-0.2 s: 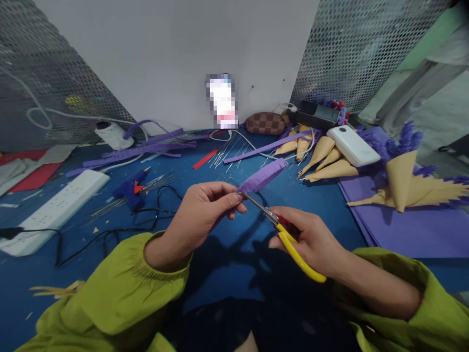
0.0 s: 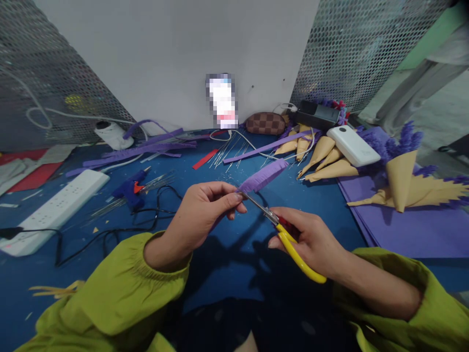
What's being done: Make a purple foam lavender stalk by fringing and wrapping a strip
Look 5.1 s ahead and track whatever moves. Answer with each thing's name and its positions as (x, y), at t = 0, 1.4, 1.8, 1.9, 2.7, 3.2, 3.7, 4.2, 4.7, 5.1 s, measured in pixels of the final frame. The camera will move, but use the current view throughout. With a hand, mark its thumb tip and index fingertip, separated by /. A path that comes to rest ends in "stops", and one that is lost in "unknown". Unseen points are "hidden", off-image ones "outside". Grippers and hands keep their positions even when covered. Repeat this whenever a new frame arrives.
right hand: (265, 242)/(265, 221) (265, 242)/(265, 224) (266, 242)/(265, 224) (265, 242)/(265, 225) (269, 243)/(267, 236) (266, 242)/(264, 218) (266, 242)/(265, 220) (266, 242)/(265, 222) (266, 243)/(265, 224) (268, 245)/(264, 231)

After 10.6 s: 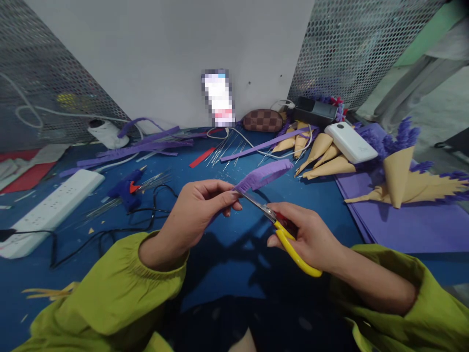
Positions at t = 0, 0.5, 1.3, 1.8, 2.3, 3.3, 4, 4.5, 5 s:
right hand: (264, 241)/(264, 215) (264, 241)/(265, 220) (264, 240)/(264, 223) (264, 240)/(262, 217) (264, 239)/(264, 219) (266, 242)/(263, 229) (263, 240)/(262, 215) (263, 239)/(263, 218) (263, 240)/(264, 221)

